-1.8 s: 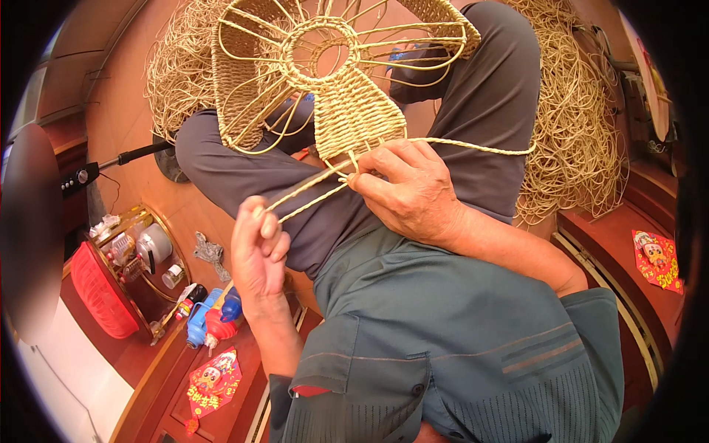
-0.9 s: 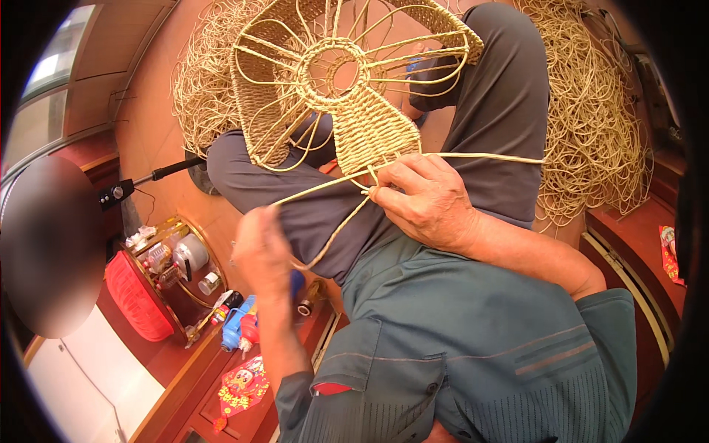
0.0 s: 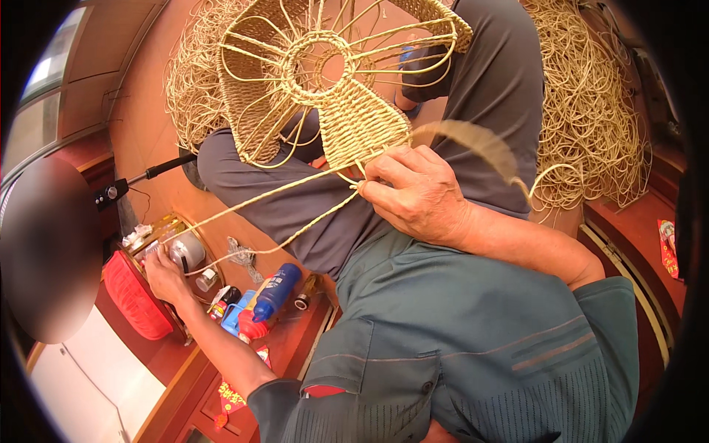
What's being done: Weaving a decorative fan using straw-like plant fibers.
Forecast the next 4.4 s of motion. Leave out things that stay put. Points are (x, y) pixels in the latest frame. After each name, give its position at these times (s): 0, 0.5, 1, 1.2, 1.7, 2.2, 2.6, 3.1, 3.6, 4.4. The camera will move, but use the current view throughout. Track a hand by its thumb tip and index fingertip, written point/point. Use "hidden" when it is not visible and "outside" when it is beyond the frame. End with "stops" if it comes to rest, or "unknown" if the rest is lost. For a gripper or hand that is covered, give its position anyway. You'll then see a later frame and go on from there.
long twisted straw cord: (244, 205) (277, 189) (327, 179) (280, 190) (328, 180) (325, 220) (358, 186) (359, 171) (365, 173) (312, 217)
left hand: (161, 247)/(162, 248) (237, 208)/(235, 218) (317, 184)/(312, 178) (243, 210)/(244, 220) (306, 190)/(300, 182) (182, 271)/(178, 270) (351, 192)/(359, 190) (347, 165)/(364, 152) (356, 170)/(359, 159) (267, 245)/(276, 233)
right hand: (377, 202)/(379, 194) (379, 198)/(382, 191) (378, 199)/(381, 193) (378, 199)/(383, 194) (377, 197)/(382, 193) (370, 194)/(379, 189) (375, 185)/(378, 182) (377, 183)/(382, 181) (379, 184)/(382, 172) (375, 183)/(368, 176)

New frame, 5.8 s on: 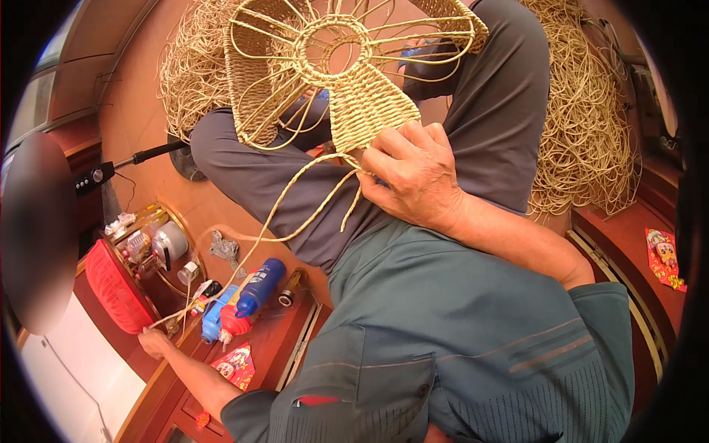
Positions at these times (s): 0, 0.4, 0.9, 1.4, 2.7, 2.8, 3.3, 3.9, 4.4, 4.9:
long twisted straw cord: (264, 233) (291, 179) (317, 202) (302, 203) (302, 120) (300, 119) (291, 144) (292, 157) stops
left hand: (141, 318)/(144, 325) (325, 185)/(307, 159) (185, 211)/(192, 203) (343, 163)/(367, 152) (383, 154)/(377, 153) (385, 156)/(380, 155) (391, 166)/(384, 161) (387, 167)/(383, 151) (400, 169)/(395, 144) (398, 169)/(394, 144)
right hand: (370, 169)/(379, 165) (373, 169)/(374, 160) (375, 168)/(375, 156) (372, 170)/(377, 155) (452, 113)/(443, 93) (433, 139)/(425, 116) (396, 148)/(391, 131) (402, 137)/(405, 111) (411, 131)/(418, 109) (408, 137)/(414, 86)

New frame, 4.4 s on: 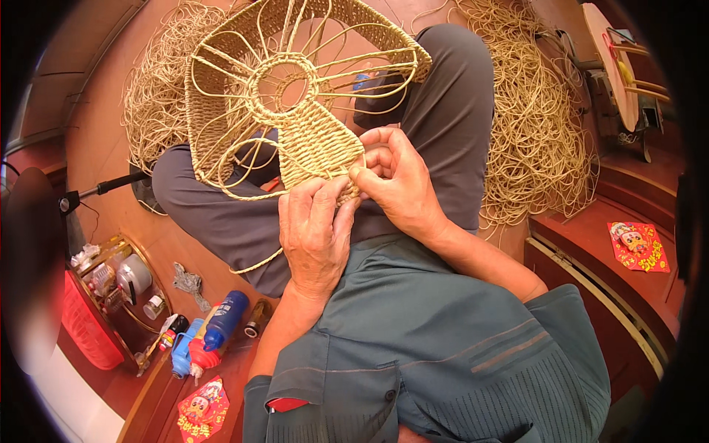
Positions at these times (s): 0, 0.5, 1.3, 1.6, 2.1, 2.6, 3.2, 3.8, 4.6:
long twisted straw cord: (241, 197) (241, 193) (250, 214) (265, 216) (442, 148) (454, 154) (425, 144) (409, 159) (440, 143)
left hand: (349, 201)/(342, 178) (347, 201)/(342, 178) (356, 197)/(355, 175) (362, 194)/(355, 179) (369, 183)/(374, 169) (374, 179)/(375, 172) (371, 180)/(374, 172) (372, 180)/(375, 171) (353, 172)/(349, 172)
right hand: (357, 164)/(365, 141) (355, 170)/(360, 119) (361, 170)/(347, 152) (368, 167)/(356, 154) (514, 148)/(525, 145) (587, 137)/(590, 126) (471, 138)/(468, 136) (444, 139)/(431, 115) (572, 135)/(569, 132)

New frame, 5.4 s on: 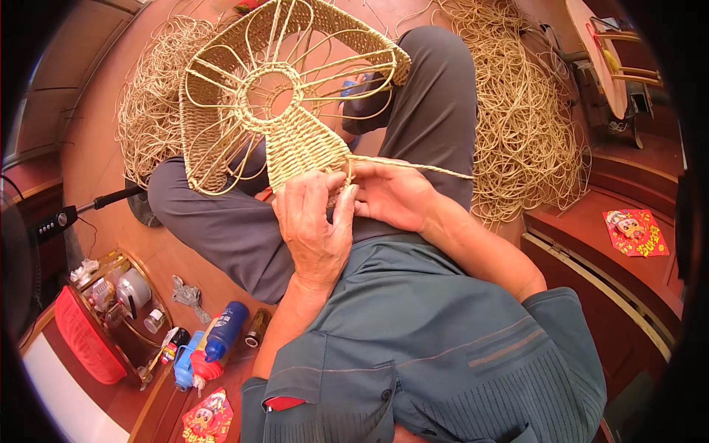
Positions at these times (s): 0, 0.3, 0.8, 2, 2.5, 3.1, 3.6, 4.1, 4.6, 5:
long twisted straw cord: (408, 165) (407, 153) (516, 154) (453, 155) (405, 167) (401, 152) (401, 151) (399, 155) stops
left hand: (350, 190)/(342, 179) (360, 180)/(359, 171) (351, 174)/(346, 171) (334, 170)/(326, 172) (332, 173)/(324, 172) (335, 170)/(327, 165) (297, 187)/(294, 182) (307, 188)/(303, 183) (320, 189)/(314, 182) (323, 183)/(315, 185)
right hand: (356, 163)/(341, 168) (444, 152)/(436, 160) (618, 170)/(617, 168) (590, 127)/(592, 110) (433, 167)/(432, 159) (345, 177)/(345, 160) (346, 175)/(341, 176) (341, 175)/(331, 177) (344, 175)/(329, 174) (343, 175)/(339, 168)

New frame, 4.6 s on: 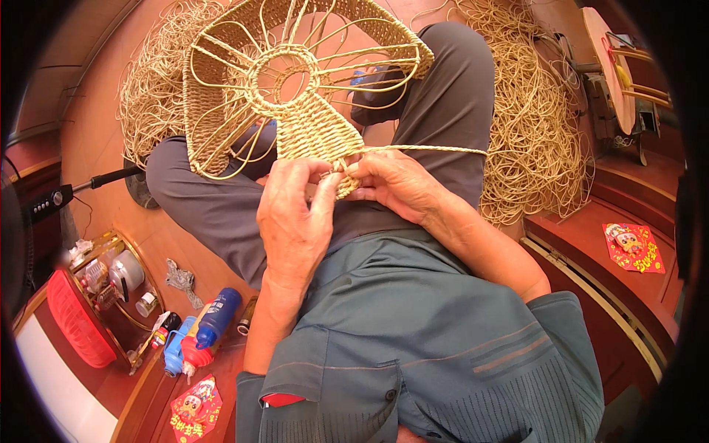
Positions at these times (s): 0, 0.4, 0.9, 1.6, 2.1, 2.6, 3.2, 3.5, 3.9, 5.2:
long twisted straw cord: (410, 147) (406, 147) (323, 173) (350, 148) (313, 160) (321, 155) (315, 162) (287, 189) (238, 226) (242, 212)
left hand: (329, 177)/(322, 170) (331, 171)/(324, 173) (290, 185)/(290, 170) (326, 102)/(328, 100) (317, 176)/(310, 144) (315, 184)/(312, 160) (301, 184)/(280, 163) (284, 205)/(262, 173) (199, 254)/(182, 234) (190, 217)/(183, 199)
right hand: (354, 165)/(337, 163) (352, 164)/(348, 157) (356, 181)/(350, 170) (345, 204)/(333, 181) (344, 203)/(336, 186) (342, 204)/(338, 188) (336, 205)/(340, 191) (327, 206)/(328, 192) (298, 203)/(316, 195) (307, 203)/(311, 196)

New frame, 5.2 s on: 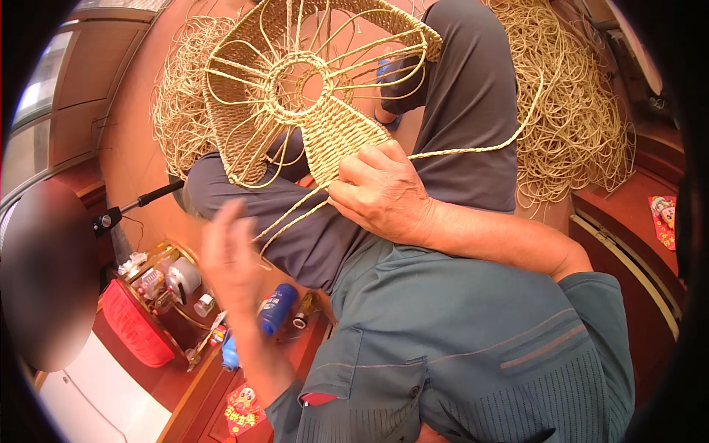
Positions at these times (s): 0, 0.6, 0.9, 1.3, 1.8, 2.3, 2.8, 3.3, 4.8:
long twisted straw cord: (282, 217) (238, 245) (248, 261) (263, 251) (301, 233) (276, 236) (285, 243) (284, 252) (252, 249)
left hand: (234, 227)/(225, 212) (137, 303)/(141, 311) (132, 363)/(133, 368) (173, 289)/(169, 274) (181, 273)/(183, 276) (328, 219)/(328, 205) (326, 197)/(339, 180) (335, 200)/(331, 199) (154, 359)/(160, 357)

